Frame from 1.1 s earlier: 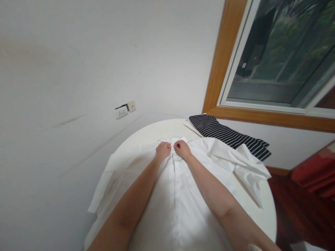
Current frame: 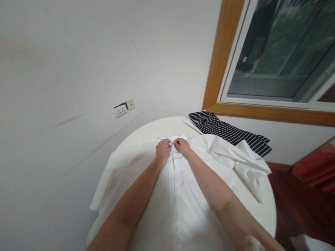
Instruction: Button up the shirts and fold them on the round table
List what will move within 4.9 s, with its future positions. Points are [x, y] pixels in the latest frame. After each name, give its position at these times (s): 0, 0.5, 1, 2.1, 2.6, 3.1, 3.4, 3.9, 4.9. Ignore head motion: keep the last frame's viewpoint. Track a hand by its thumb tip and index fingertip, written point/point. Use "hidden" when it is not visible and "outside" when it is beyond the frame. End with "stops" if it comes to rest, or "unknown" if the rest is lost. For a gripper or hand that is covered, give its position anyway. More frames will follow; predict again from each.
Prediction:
white button-up shirt: [176, 199] [176, 198] [176, 198] [178, 194] stops
left hand: [170, 145]/[171, 143] [161, 143]/[163, 136] [165, 143]/[168, 142] [169, 148]/[169, 142] [168, 144]/[170, 142] [169, 147]/[171, 147] [171, 148]/[171, 147] [171, 147]/[170, 147] [168, 146]/[169, 148]
right hand: [175, 143]/[174, 145] [177, 141]/[175, 141] [176, 142]/[174, 141] [176, 153]/[178, 146] [179, 148]/[178, 144] [173, 151]/[176, 148] [175, 149]/[176, 150] [176, 145]/[175, 146] [174, 147]/[171, 147]

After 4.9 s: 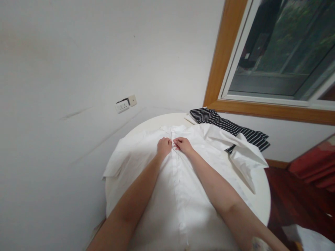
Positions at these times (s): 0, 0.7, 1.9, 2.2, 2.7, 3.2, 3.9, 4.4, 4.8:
white button-up shirt: [178, 184] [178, 184] [178, 184] [178, 184] [178, 183] [178, 184] [177, 182] [177, 179] [176, 175]
left hand: [170, 141]/[170, 143] [169, 141]/[170, 143] [171, 141]/[172, 143] [170, 141]/[171, 145] [171, 142]/[171, 144] [170, 142]/[172, 143] [167, 141]/[169, 137] stops
right hand: [175, 142]/[172, 142] [176, 142]/[174, 142] [175, 142]/[174, 141] [175, 143]/[174, 141] [175, 143]/[173, 142] [173, 140]/[173, 142] [178, 140]/[175, 141] [181, 148]/[182, 141] [180, 143]/[182, 138]

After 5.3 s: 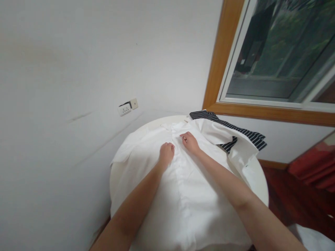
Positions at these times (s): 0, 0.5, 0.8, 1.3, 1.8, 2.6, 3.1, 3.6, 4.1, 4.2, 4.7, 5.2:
left hand: [172, 146]/[173, 148] [174, 149]/[173, 149] [174, 149]/[172, 149] [173, 148]/[172, 150] [173, 147]/[172, 150] [172, 148]/[172, 150] [172, 147]/[171, 151] [170, 147]/[171, 151] [171, 146]/[171, 149] [172, 145]/[171, 149] [170, 148]/[169, 143] [171, 145]/[170, 139]
right hand: [183, 140]/[180, 137] [177, 150]/[179, 150] [177, 149]/[179, 149] [178, 149]/[179, 150] [177, 148]/[176, 149] [176, 149]/[175, 150] [176, 150]/[174, 150] [177, 149]/[175, 150] [174, 146]/[174, 147] [175, 145]/[175, 148] [178, 146]/[177, 147] [179, 148]/[181, 142]

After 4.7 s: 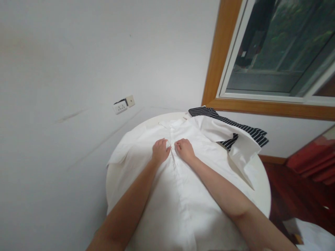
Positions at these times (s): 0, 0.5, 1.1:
white button-up shirt: [175, 170] [176, 166] [179, 164]
right hand: [177, 145]/[176, 146] [178, 147]/[180, 141] [181, 141]/[180, 137]

